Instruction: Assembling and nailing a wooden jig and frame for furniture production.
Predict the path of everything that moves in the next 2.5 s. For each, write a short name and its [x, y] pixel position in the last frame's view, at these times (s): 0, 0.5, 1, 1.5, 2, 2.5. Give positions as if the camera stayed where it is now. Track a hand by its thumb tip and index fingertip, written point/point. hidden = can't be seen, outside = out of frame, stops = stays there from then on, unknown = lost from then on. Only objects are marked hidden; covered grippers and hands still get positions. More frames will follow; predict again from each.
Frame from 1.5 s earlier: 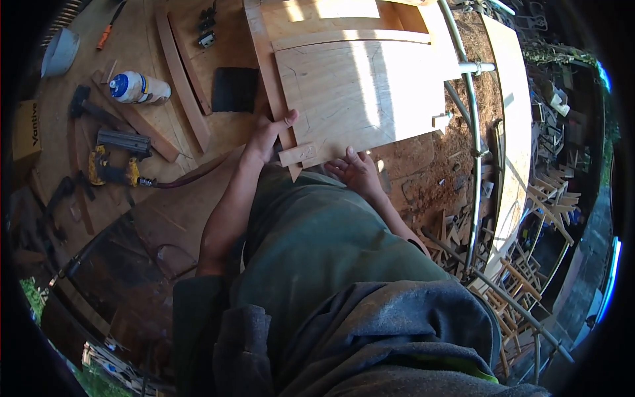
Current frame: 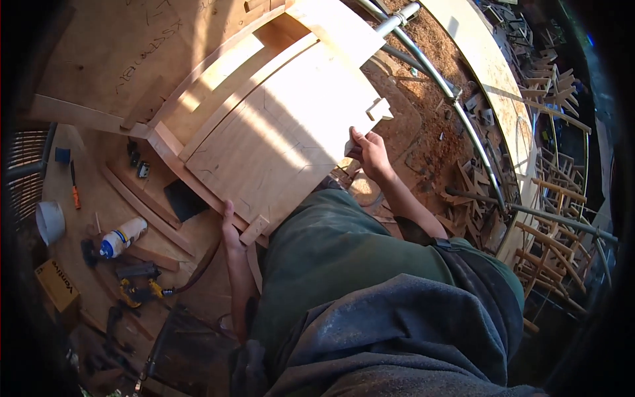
left hand: [225, 201]/[237, 191] [221, 204]/[236, 196] [214, 217]/[233, 201] [226, 205]/[243, 192] [226, 199]/[241, 191] [225, 222]/[237, 207]
right hand: [354, 130]/[351, 136] [363, 129]/[359, 141] [369, 130]/[362, 135] [374, 130]/[370, 134] [367, 126]/[365, 134] [362, 125]/[360, 134]

